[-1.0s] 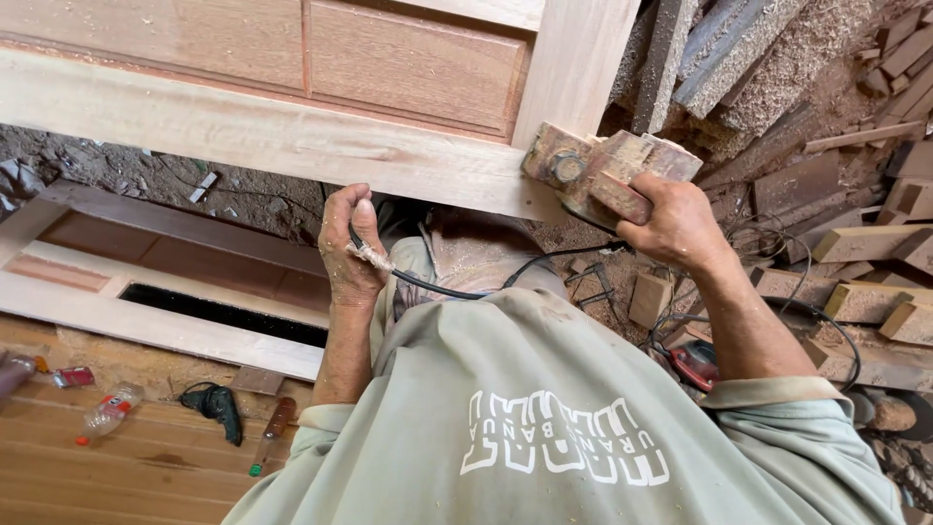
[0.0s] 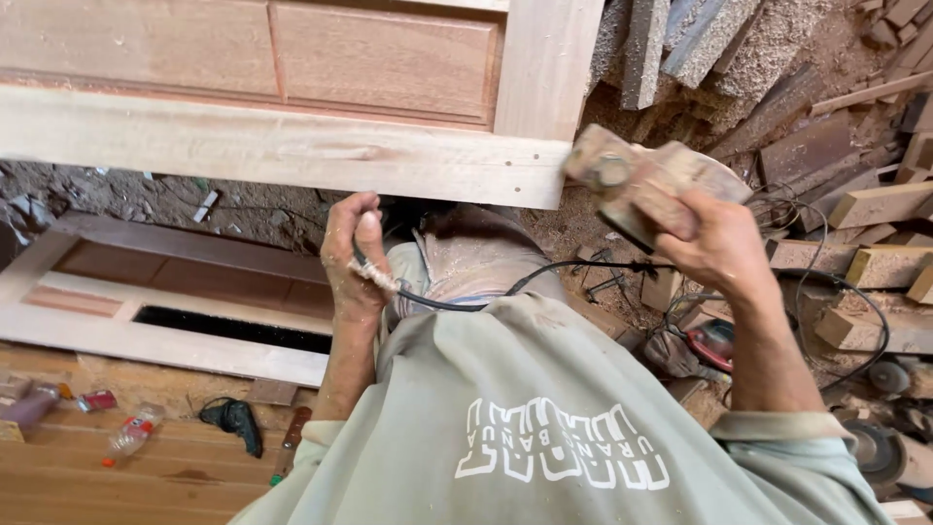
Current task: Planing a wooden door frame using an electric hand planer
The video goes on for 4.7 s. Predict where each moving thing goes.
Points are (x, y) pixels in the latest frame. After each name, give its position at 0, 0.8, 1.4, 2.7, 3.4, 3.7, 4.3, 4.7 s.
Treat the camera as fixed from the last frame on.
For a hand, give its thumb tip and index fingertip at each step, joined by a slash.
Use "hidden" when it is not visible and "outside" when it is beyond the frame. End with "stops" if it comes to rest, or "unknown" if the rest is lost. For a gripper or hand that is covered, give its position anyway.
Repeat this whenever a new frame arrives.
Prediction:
dusty electric hand planer: (652, 187) (591, 161) (491, 144) (554, 195) (582, 60) (559, 157) (570, 98) (552, 161)
black power cord with taped splice: (415, 298) (406, 294) (374, 291) (342, 165) (346, 168) (335, 166) (338, 163) (317, 164)
left hand: (366, 218)/(374, 200) (347, 211)/(355, 196) (313, 204)/(325, 186) (300, 61)/(285, 42) (306, 68)/(288, 50) (292, 68)/(281, 55) (294, 70)/(269, 48) (260, 66)/(244, 47)
right hand: (662, 239)/(667, 218) (605, 208)/(611, 188) (495, 191)/(506, 171) (543, 218)/(559, 222) (595, 51)/(600, 47) (557, 182)/(567, 178) (582, 115)/(586, 123) (557, 183)/(560, 183)

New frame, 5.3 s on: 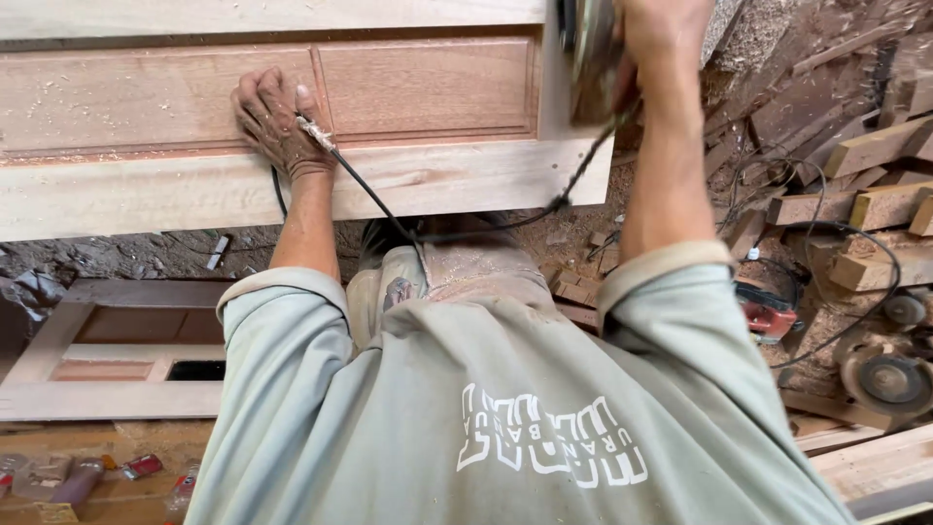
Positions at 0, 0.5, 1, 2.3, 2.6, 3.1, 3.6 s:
dusty electric hand planer: (601, 44) (577, 191) hidden (672, 278) (662, 309) (642, 256) (641, 231)
black power cord with taped splice: (364, 187) (352, 193) (355, 194) (443, 221) (522, 220) (542, 201) (537, 189)
left hand: (299, 87)/(274, 71) (297, 92)/(279, 74) (298, 90)/(279, 72) (425, 147)/(429, 124) (539, 172)/(557, 130) (553, 154)/(572, 108) (540, 154)/(545, 116)
right hand: (633, 16)/(636, 15) (577, 217)/(589, 222) unknown

